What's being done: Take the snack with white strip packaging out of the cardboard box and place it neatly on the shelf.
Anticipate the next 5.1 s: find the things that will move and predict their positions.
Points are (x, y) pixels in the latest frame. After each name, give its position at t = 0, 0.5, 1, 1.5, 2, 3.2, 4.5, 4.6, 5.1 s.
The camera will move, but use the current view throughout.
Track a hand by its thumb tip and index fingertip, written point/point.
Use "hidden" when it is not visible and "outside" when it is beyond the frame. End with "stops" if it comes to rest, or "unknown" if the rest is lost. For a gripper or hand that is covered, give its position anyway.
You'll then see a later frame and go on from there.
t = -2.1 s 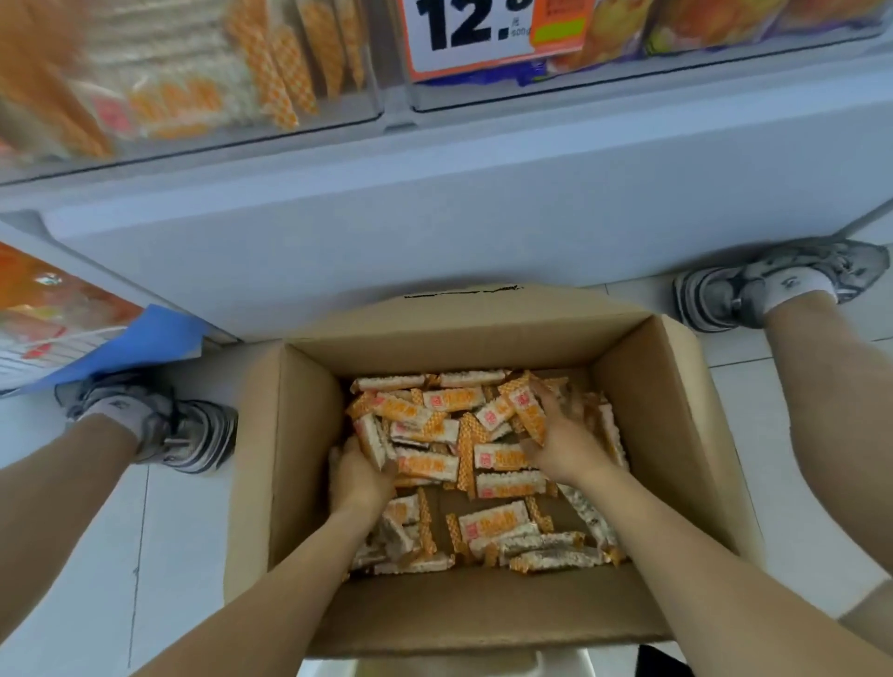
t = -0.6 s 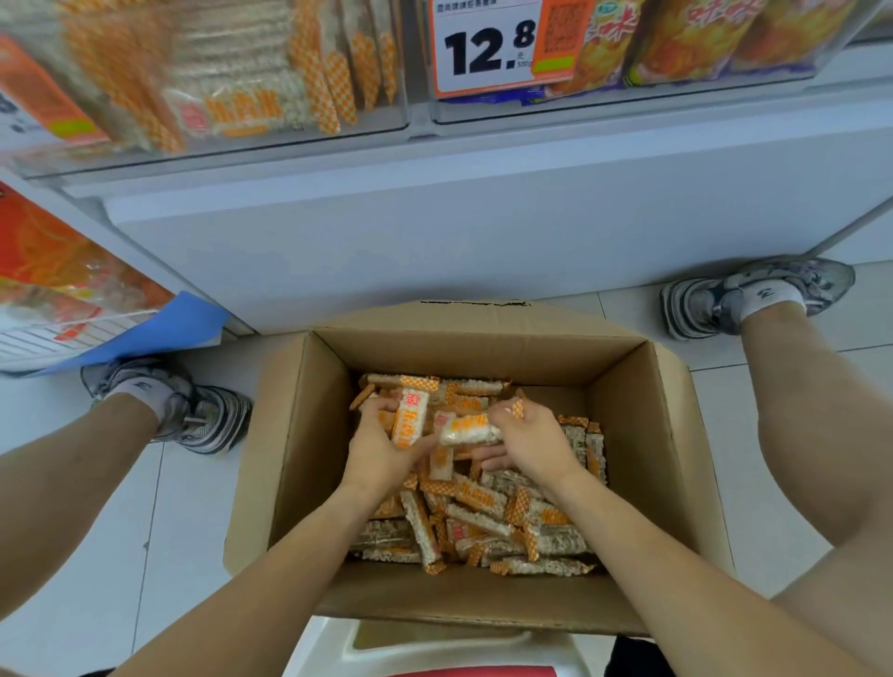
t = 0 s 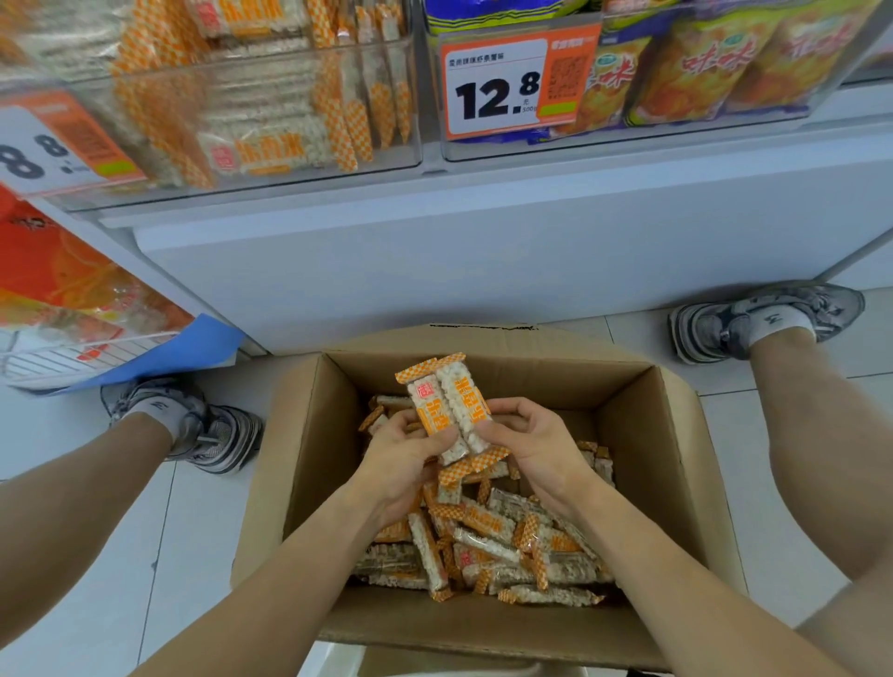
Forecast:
white and orange snack bar: (433, 409) (426, 395) (461, 422) (442, 357) (341, 261) (245, 30) hidden hidden hidden
white and orange snack bar: (467, 403) (469, 426) (486, 426) (450, 362) (323, 269) (249, 46) hidden hidden hidden
left hand: (456, 432)/(440, 412) (458, 404)/(462, 404) (494, 477)/(490, 419) (480, 382)/(471, 361) (299, 228)/(295, 217) (115, 86)/(123, 96) (448, 536)/(453, 492) (444, 561)/(452, 506) (432, 567)/(438, 521)
right hand: (474, 425)/(480, 409) (475, 435)/(470, 411) (497, 427)/(508, 382) (456, 408)/(467, 356) (337, 321)/(317, 226) (283, 47)/outside (515, 536)/(516, 501) (504, 555)/(507, 506) (500, 540)/(499, 521)

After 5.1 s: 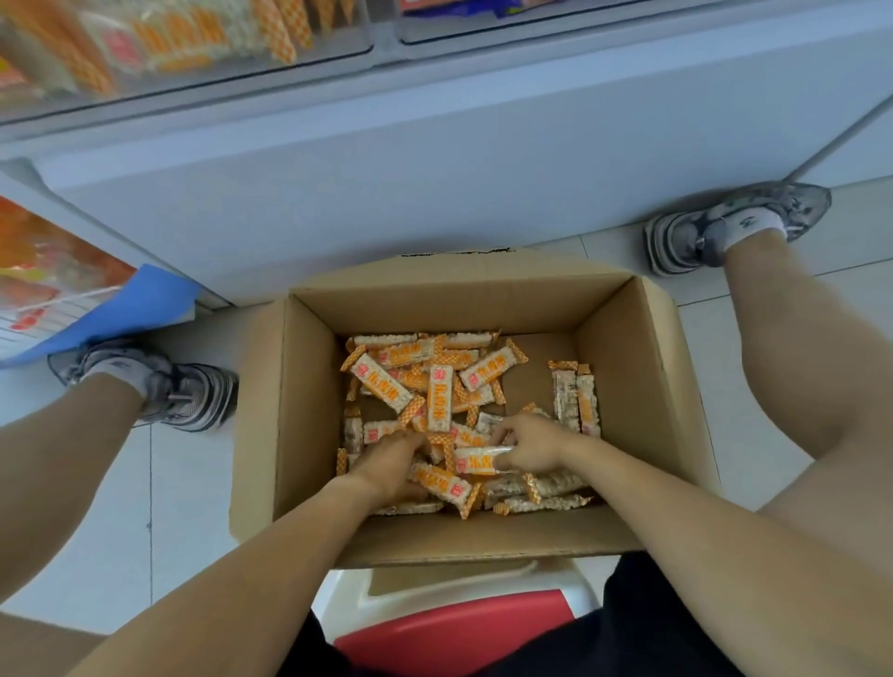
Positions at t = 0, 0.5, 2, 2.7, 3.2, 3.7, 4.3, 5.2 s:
white and orange snack bar: (442, 483) (434, 405) (60, 83) (84, 65) (38, 50) outside outside outside
white and orange snack bar: (480, 459) (455, 347) (93, 26) (120, 16) (121, 34) outside outside outside
left hand: (428, 493)/(430, 451) (426, 439)/(407, 404) (79, 35)/(142, 45) (131, 66)/(153, 34) (64, 5)/(136, 12) outside outside outside
right hand: (491, 460)/(489, 444) (466, 351)/(463, 334) (79, 40)/(143, 55) (119, 101)/outside (158, 176)/(108, 26) (102, 78)/outside outside outside

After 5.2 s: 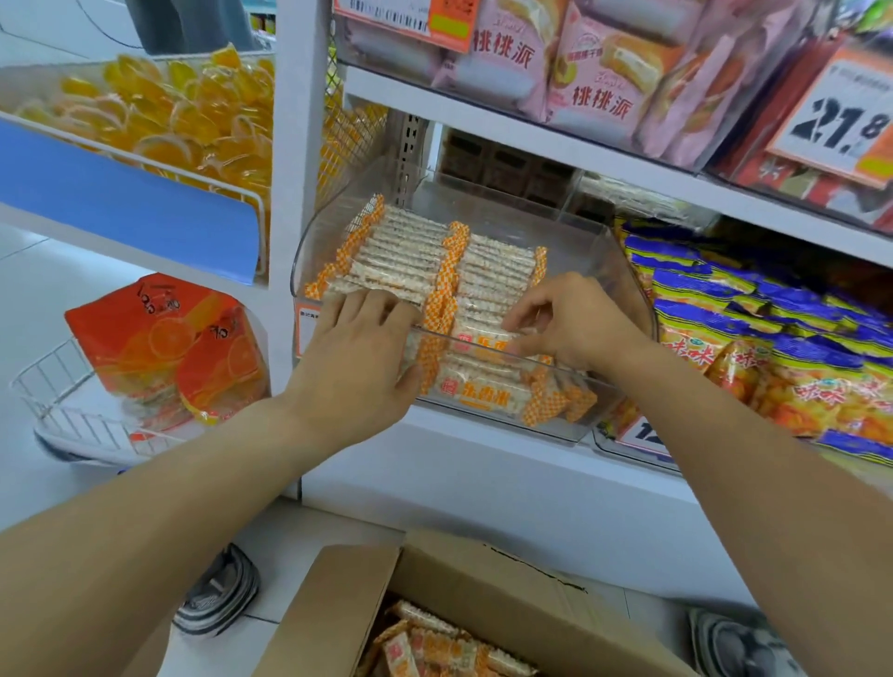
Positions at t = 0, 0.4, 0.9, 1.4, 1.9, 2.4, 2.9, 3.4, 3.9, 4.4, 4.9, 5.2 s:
white and orange snack bar: hidden hidden outside outside outside outside (547, 666) (573, 475) (536, 309) (507, 335) (508, 338) (517, 338)
white and orange snack bar: hidden hidden hidden hidden outside outside (582, 643) (604, 474) (534, 319) (509, 350) (507, 347) (515, 348)
left hand: (414, 370)/(406, 332) (419, 358)/(414, 316) (479, 654)/(472, 620) outside outside outside (529, 676)/(528, 644) (542, 448)/(537, 418) (452, 359)/(433, 283) (482, 347)/(477, 301) (478, 336)/(475, 341) (491, 352)/(477, 334)
right hand: (503, 353)/(507, 328) (528, 311)/(524, 304) outside/(493, 670) outside outside outside outside/(596, 639) (631, 513)/(625, 485) (557, 340)/(559, 305) (541, 352)/(514, 335) (532, 355)/(536, 343) (529, 334)/(530, 339)

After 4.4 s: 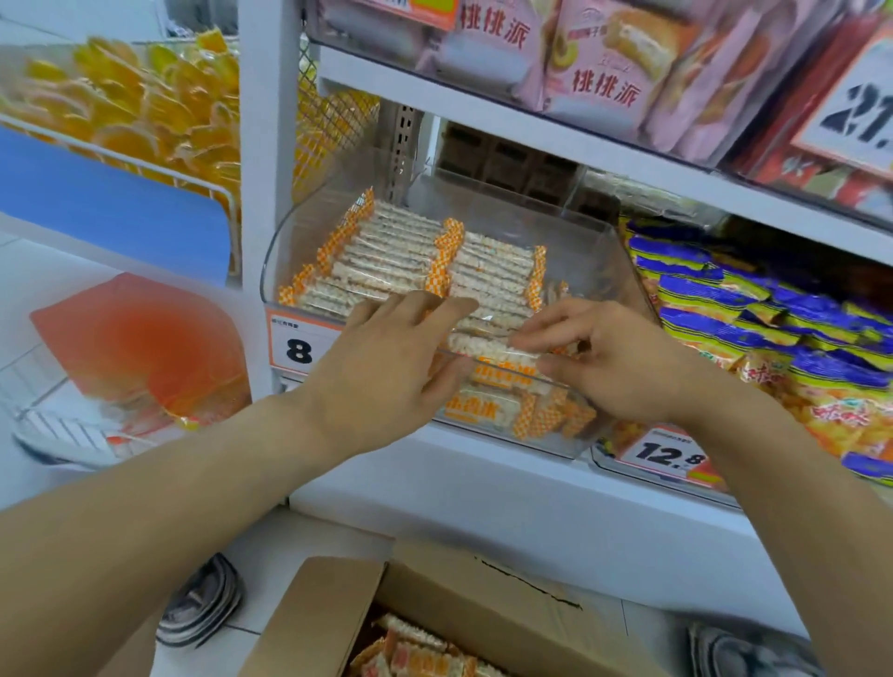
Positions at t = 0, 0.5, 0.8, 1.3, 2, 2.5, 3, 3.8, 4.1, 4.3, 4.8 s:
left hand: (469, 360)/(467, 307) (466, 347)/(464, 351) (480, 365)/(467, 343) (468, 383)/(458, 341) (462, 393)/(471, 328) (532, 626)/(532, 615) outside outside outside outside outside
right hand: (536, 365)/(506, 346) (525, 367)/(531, 353) (523, 344)/(525, 349) (504, 339)/(517, 302) (530, 342)/(523, 314) (525, 652)/(530, 657) outside outside outside outside outside

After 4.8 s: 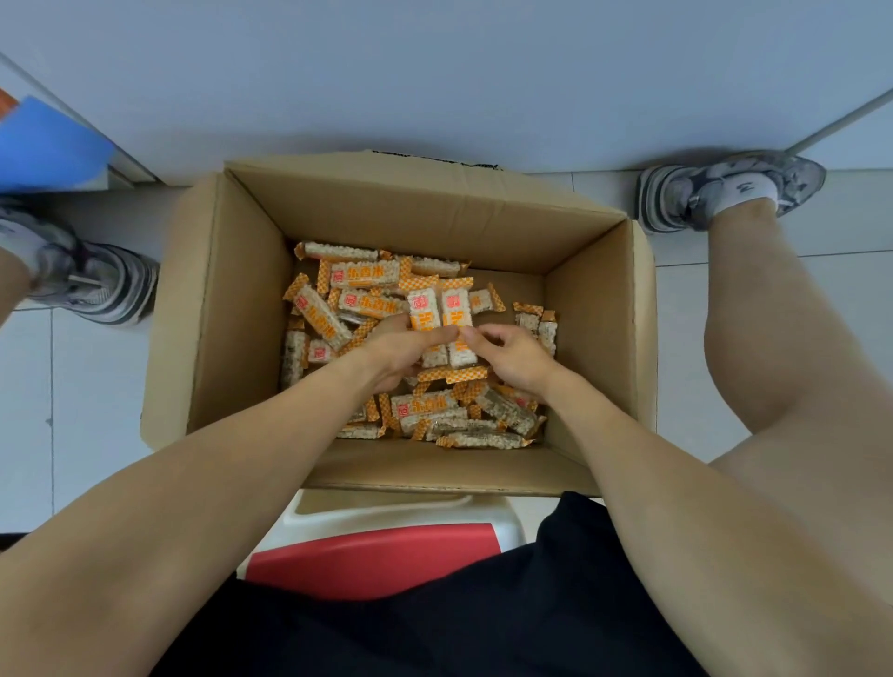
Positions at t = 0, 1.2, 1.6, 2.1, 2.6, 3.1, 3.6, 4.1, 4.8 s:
white and orange snack bar: (426, 324) (393, 281) (406, 283) (420, 288) (419, 271) (413, 265) (442, 254) (449, 262) (358, 85)
white and orange snack bar: (458, 327) (418, 270) (435, 273) (448, 262) (434, 266) (423, 264) (432, 262) (442, 276) (352, 112)
white and orange snack bar: hidden (442, 285) (461, 290) (468, 279) (444, 285) (433, 275) (422, 264) (435, 291) (339, 137)
left hand: (470, 325)/(439, 322) (442, 285)/(437, 282) (446, 291)/(447, 280) (435, 260)/(464, 269) (453, 270)/(458, 268) (440, 248)/(456, 257) (408, 229)/(451, 244) (430, 224)/(434, 246) outside/(319, 41)
right hand: (467, 325)/(461, 338) (442, 327)/(446, 301) (464, 308)/(475, 282) (475, 293)/(481, 270) (451, 300)/(452, 274) (444, 293)/(452, 252) (437, 284)/(445, 256) (455, 314)/(447, 270) (354, 162)/(353, 76)

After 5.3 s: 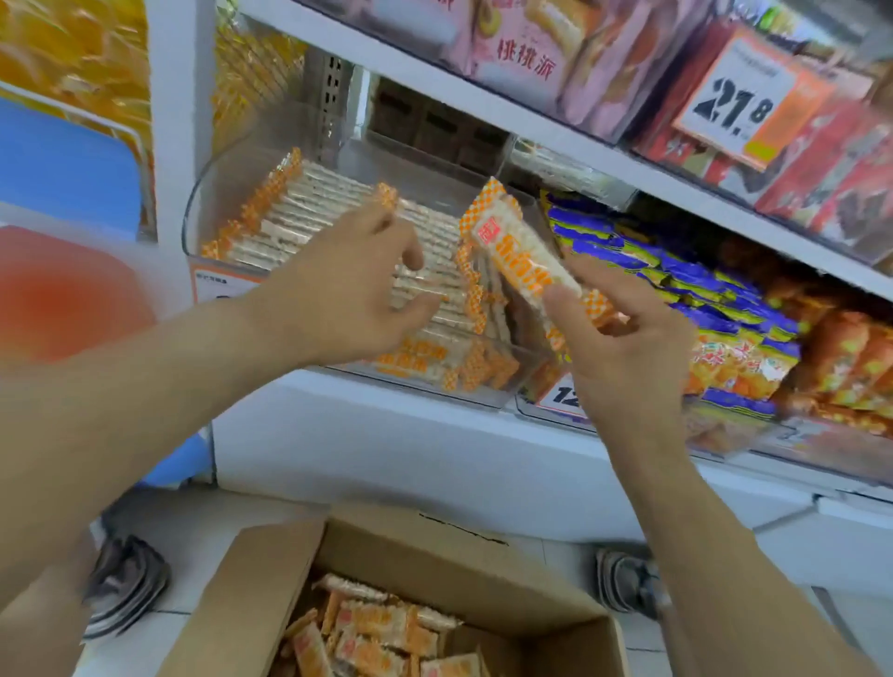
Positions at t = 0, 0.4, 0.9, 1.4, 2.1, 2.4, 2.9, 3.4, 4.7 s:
white and orange snack bar: (513, 268) (496, 245) (482, 248) (478, 246) (491, 252) hidden hidden hidden hidden
white and orange snack bar: (523, 262) (504, 239) (492, 247) (493, 248) (506, 260) hidden hidden hidden hidden
white and orange snack bar: (530, 261) (512, 237) (500, 249) (505, 251) (522, 266) hidden hidden hidden hidden
left hand: (444, 299)/(416, 268) (412, 314)/(400, 297) (405, 309)/(407, 293) (400, 313)/(395, 302) (488, 545)/(477, 558) (440, 667)/(435, 660) outside outside outside
right hand: (551, 284)/(564, 258) (511, 238)/(519, 224) (478, 260)/(480, 255) (486, 261)/(475, 217) (508, 604)/(503, 603) outside outside outside outside

